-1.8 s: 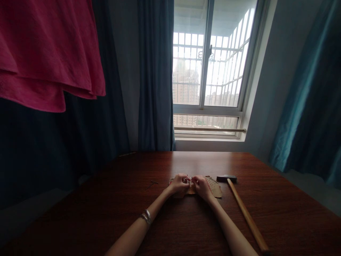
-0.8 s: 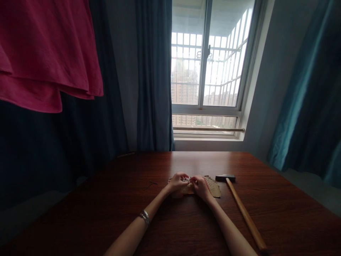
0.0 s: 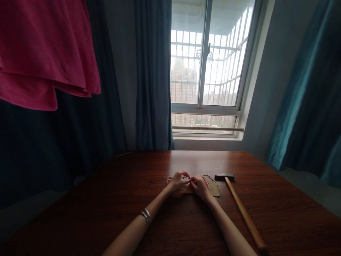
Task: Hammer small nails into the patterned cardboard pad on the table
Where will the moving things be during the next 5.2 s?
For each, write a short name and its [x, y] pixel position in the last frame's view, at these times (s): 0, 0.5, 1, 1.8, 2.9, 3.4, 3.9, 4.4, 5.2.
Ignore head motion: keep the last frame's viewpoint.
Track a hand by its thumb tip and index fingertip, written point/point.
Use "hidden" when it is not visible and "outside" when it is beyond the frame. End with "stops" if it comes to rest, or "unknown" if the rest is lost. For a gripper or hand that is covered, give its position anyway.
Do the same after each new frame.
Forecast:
wooden-handled hammer: [238, 203] [238, 203] [238, 203] [239, 201] hidden hidden [210, 197] [213, 196] [216, 193]
right hand: [191, 181]/[189, 182] [191, 181]/[189, 182] [193, 181]/[191, 180] [232, 191]/[232, 194] unknown

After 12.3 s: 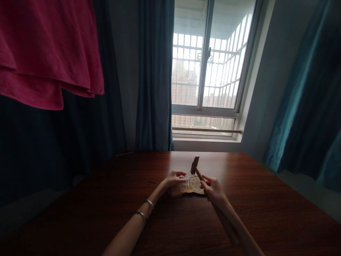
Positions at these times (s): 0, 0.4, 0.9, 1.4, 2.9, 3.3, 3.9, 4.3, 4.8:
wooden-handled hammer: [211, 195] [228, 195] [241, 201] [241, 201] [241, 204] stops
small metal nail: hidden hidden hidden hidden hidden hidden hidden [149, 186] [188, 202]
left hand: [186, 182]/[187, 175] [168, 162]/[169, 161] [158, 161]/[160, 159] [155, 161]/[157, 159] [148, 179]/[148, 179] [146, 189]/[146, 188] [144, 187]/[146, 187] [148, 187]/[148, 189] [189, 205]/[187, 208]
right hand: [201, 181]/[198, 176] [221, 184]/[220, 177] [237, 193]/[233, 186] [236, 193]/[233, 187] [234, 195]/[233, 189] [236, 192]/[232, 189] [233, 197]/[229, 195] [232, 197]/[227, 195] [195, 206]/[188, 206]

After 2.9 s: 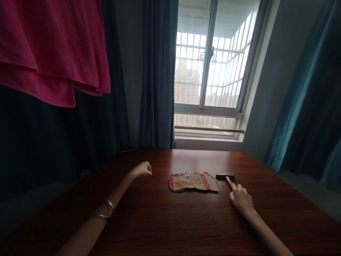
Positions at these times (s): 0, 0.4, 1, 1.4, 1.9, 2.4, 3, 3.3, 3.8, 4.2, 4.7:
small metal nail: hidden hidden hidden [152, 181] [189, 195] [190, 196] [194, 171] [192, 175] stops
left hand: [151, 174]/[151, 174] [149, 183]/[149, 183] [147, 181]/[149, 182] [151, 182]/[151, 183] [189, 198]/[188, 201] [193, 199]/[191, 203] [184, 182]/[182, 168] [188, 183]/[187, 169] [190, 180]/[191, 175] [190, 178]/[191, 175] [194, 176]/[192, 174]
right hand: [233, 191]/[233, 186] [235, 189]/[232, 186] [232, 193]/[228, 191] [231, 193]/[226, 191] [195, 199]/[189, 199] [191, 197]/[188, 198] [195, 171]/[193, 170] [194, 174]/[192, 174] stops

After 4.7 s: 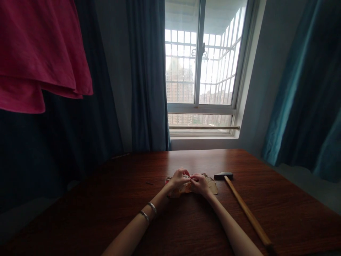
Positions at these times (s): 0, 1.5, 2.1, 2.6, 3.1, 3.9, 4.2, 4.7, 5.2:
wooden-handled hammer: [240, 201] [241, 201] [232, 190] [211, 193] [212, 193] [210, 195] [209, 195] [209, 193] [209, 196]
right hand: [191, 179]/[189, 179] [234, 191]/[236, 189] [225, 181]/[224, 180] [201, 178]/[201, 181] [200, 179]/[201, 182] [199, 180]/[198, 181] stops

